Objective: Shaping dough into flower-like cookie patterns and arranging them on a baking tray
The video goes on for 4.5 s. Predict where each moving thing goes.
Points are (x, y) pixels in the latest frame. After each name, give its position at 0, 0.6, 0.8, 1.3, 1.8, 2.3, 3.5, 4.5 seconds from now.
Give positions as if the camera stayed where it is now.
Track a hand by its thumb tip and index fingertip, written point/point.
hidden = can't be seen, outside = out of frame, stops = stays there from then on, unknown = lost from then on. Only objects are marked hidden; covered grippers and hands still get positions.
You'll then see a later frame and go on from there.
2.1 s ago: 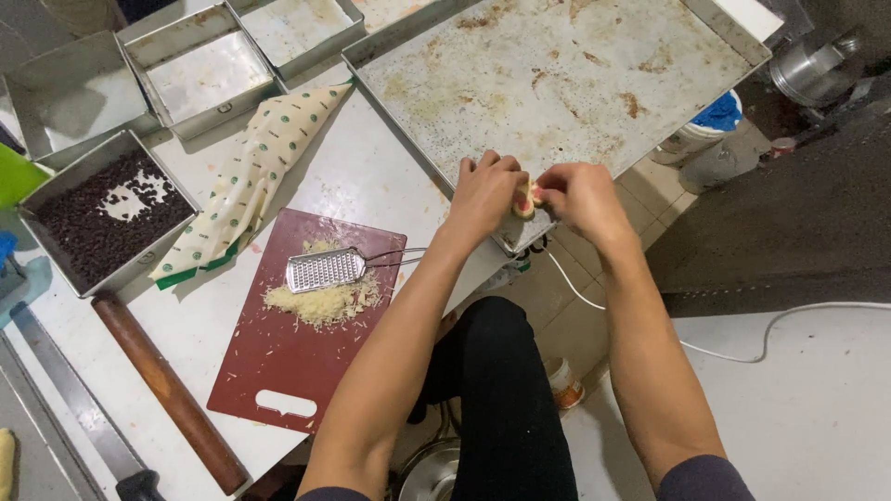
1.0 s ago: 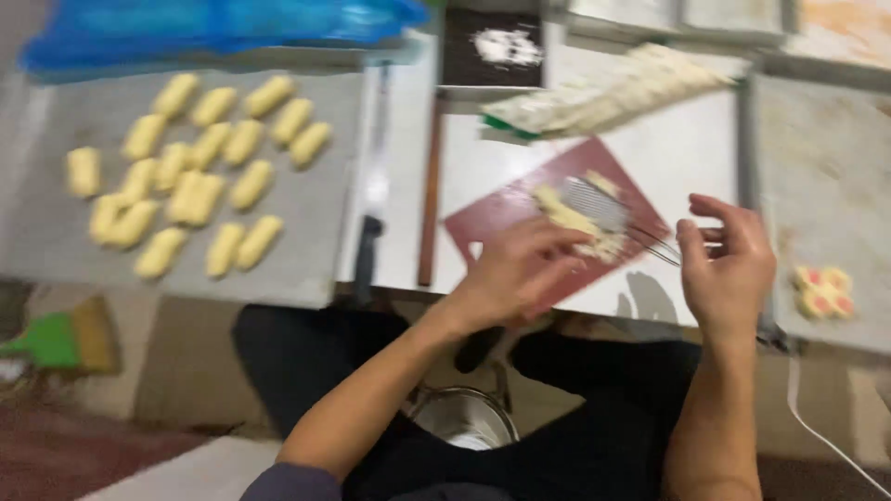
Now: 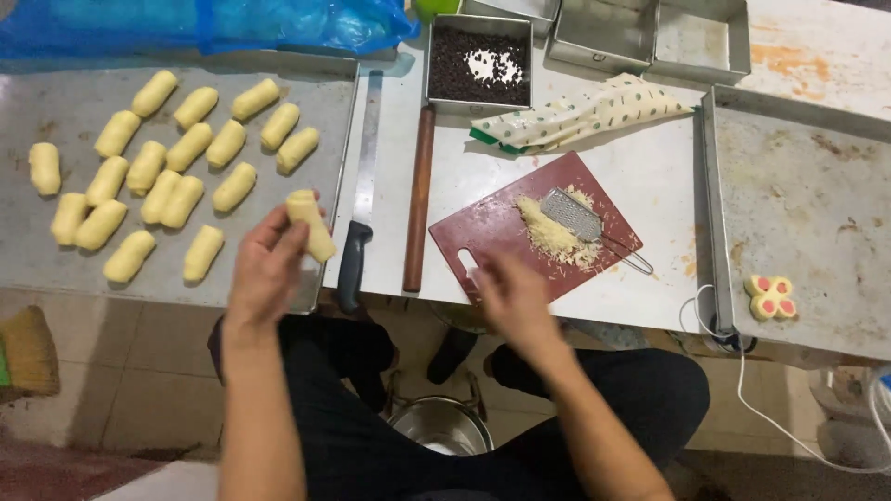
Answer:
yellow filled dough piece: (310, 225) (200, 313) (191, 314) (302, 292) (497, 246) (496, 240) (502, 244) (493, 243)
long knife with black handle: (362, 195) (360, 192) (386, 177) (522, 250) (595, 308) (550, 364) (549, 376) (545, 373)
left hand: (304, 224)/(309, 195) (222, 301)/(210, 274) (180, 308)/(193, 286) (319, 300)/(305, 274) (499, 252)/(492, 240) (495, 252)/(488, 234) (498, 251)/(492, 233) (487, 254)/(482, 242)
right hand: (470, 276)/(472, 256) (325, 285)/(356, 230) (365, 273)/(390, 209) (517, 362)/(504, 324) (612, 425)/(623, 401) (579, 464)/(583, 446) (584, 478)/(601, 481) (575, 474)/(586, 459)

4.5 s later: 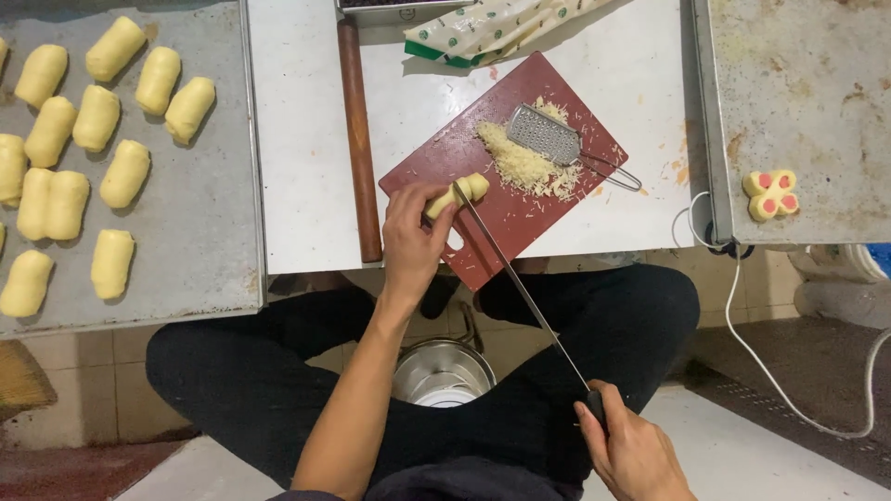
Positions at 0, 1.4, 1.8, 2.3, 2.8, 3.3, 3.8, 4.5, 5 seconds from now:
yellow filled dough piece: (458, 195) (461, 196) (462, 195) (463, 195) (466, 201) (454, 215) (454, 215) (456, 203) (465, 205)
long knife with black handle: (537, 312) (532, 317) (532, 313) (529, 313) (558, 343) (394, 267) (297, 180) stops
left hand: (454, 204)/(446, 190) (450, 213)/(440, 196) (452, 211)/(442, 196) (452, 209)/(444, 194) (450, 210)/(449, 194) (313, 267)/(307, 247) (323, 268)/(312, 249) (461, 213)/(442, 190) (448, 188)/(449, 162)
right hand: (579, 413)/(588, 393) (572, 420)/(580, 400) (570, 421)/(579, 398) (569, 416)/(583, 407) (606, 446)/(611, 426) (434, 401)/(436, 325) (323, 323)/(323, 271) (482, 209)/(462, 176) (478, 232)/(482, 203)

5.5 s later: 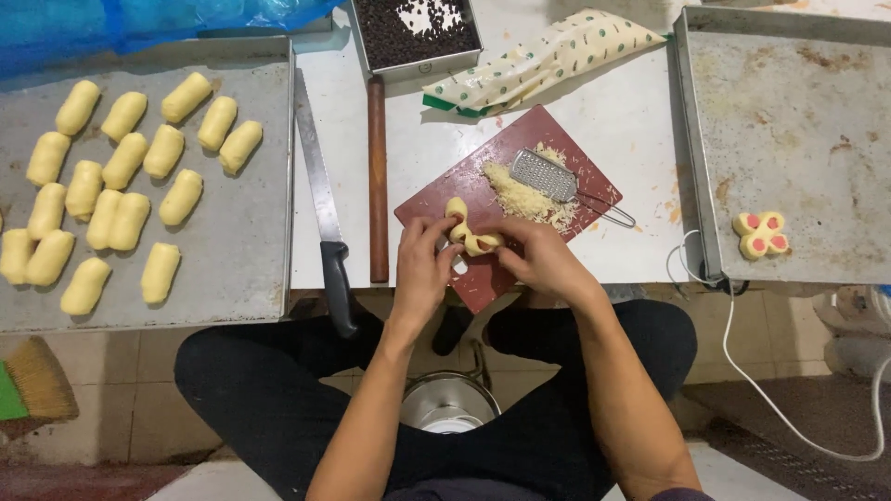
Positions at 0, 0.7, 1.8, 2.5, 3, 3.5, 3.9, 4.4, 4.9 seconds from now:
yellow filled dough piece: (466, 232) (449, 235) (458, 225) (456, 230) (455, 229) (456, 232) (460, 226) (464, 226) (537, 200)
left hand: (463, 245)/(457, 225) (442, 224)/(434, 213) (462, 244)/(457, 195) (454, 233)/(448, 218) (448, 219)/(445, 202) (452, 243)/(436, 232) (453, 230)/(448, 213) (460, 239)/(454, 208) (521, 209)/(518, 187)
right hand: (495, 251)/(477, 230) (474, 242)/(459, 231) (466, 225)/(473, 204) (468, 226)/(470, 219) (458, 235)/(469, 211) (465, 221)/(466, 212) (480, 211)/(475, 202) (473, 225)/(478, 199) (533, 210)/(543, 183)

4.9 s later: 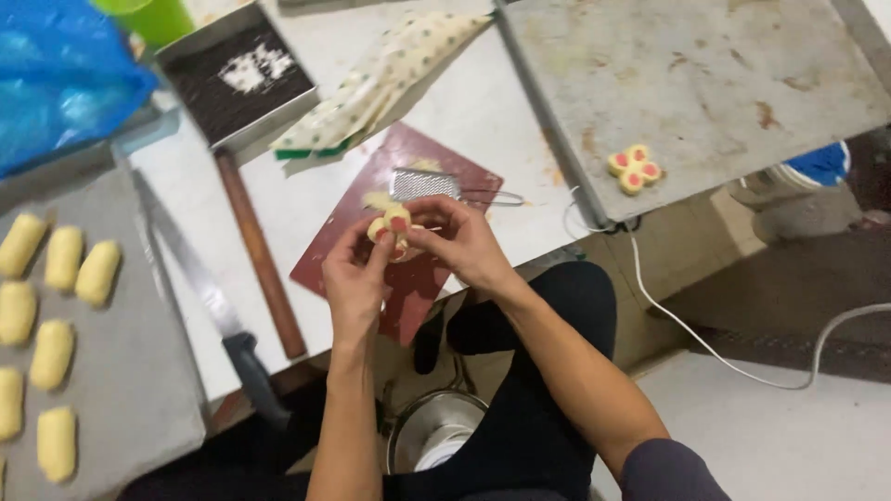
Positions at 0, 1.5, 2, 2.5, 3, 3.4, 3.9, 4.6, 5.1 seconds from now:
yellow filled dough piece: (391, 230) (603, 115) (613, 118) (603, 117) (603, 116) (609, 116) (614, 117) (608, 106) (608, 114)
left hand: (393, 236)/(384, 216) (589, 121)/(592, 113) (607, 116)/(628, 88) (592, 121)/(588, 116) (590, 124)/(590, 116) (602, 129)/(604, 127) (613, 127)/(611, 129) (658, 151)/(645, 106) (542, 146)/(534, 94)
right hand: (400, 235)/(403, 204) (611, 121)/(619, 114) (631, 105)/(630, 89) (615, 103)/(613, 84) (651, 106)/(648, 93) (634, 109)/(631, 111) (641, 114)/(632, 121) (678, 85)/(671, 89) (630, 96)/(626, 110)

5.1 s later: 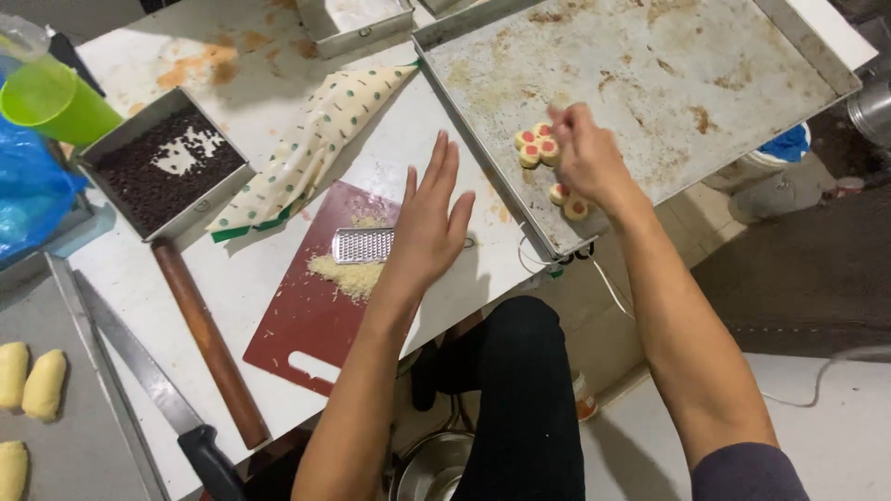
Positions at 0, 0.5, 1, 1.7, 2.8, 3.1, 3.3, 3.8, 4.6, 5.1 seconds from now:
yellow filled dough piece: (537, 145) (530, 153) (534, 154) (513, 168) (537, 143) (533, 144) (531, 144) (531, 151) (489, 186) (489, 186)
left hand: (470, 192)/(454, 140) (375, 373)/(349, 309) (283, 459)/(256, 408) (230, 469)/(217, 426) (216, 465)/(211, 431) (224, 455)/(213, 424) (224, 458)/(209, 429) (231, 454)/(216, 424) (186, 496)/(166, 467) (39, 405)/(29, 400)
right hand: (555, 125)/(555, 138) (541, 132)/(543, 137) (561, 129)/(563, 136) (510, 162)/(505, 163) (554, 136)/(555, 132) (556, 124)/(555, 117) (547, 142)/(545, 137) (554, 116)/(553, 106) (560, 119)/(560, 99) (371, 244)/(358, 228)

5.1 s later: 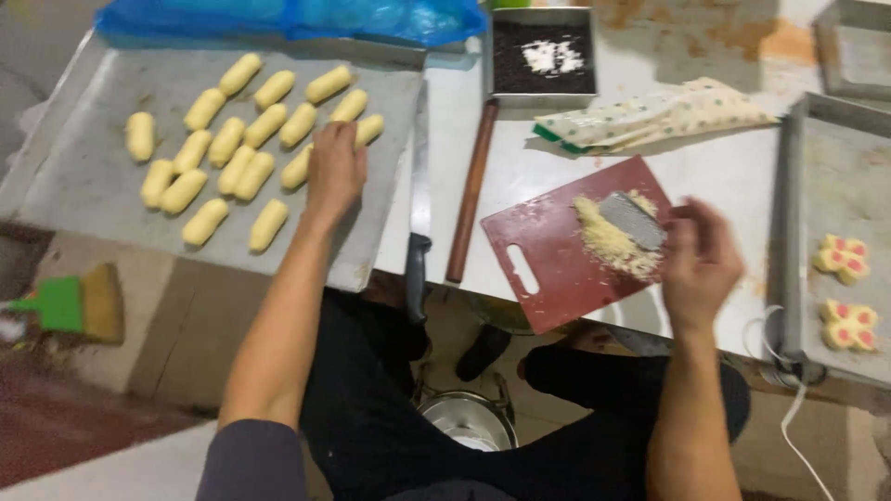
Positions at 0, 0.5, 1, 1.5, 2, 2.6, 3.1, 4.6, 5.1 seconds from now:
yellow dough roll: (363, 132) (411, 147) (519, 297) (526, 296) (521, 301) (535, 295) (536, 271) (571, 271) (576, 272)
long knife with black handle: (420, 202) (420, 202) (420, 202) (420, 202) (420, 202) (420, 202) (420, 202) (426, 206) (450, 226)
left hand: (358, 147)/(357, 139) (408, 164)/(411, 145) (530, 323)/(526, 278) (529, 319)/(519, 262) (529, 306)/(529, 277) (540, 304)/(534, 280) (549, 279)/(535, 251) (454, 273)/(434, 241) (444, 323)/(437, 285)
right hand: (686, 222)/(686, 204) (664, 241)/(659, 226) (506, 327)/(540, 268) (510, 320)/(569, 267) (509, 322)/(555, 278) (520, 312)/(565, 275) (522, 323)/(601, 235) (580, 285)/(572, 270) (540, 304)/(524, 285)

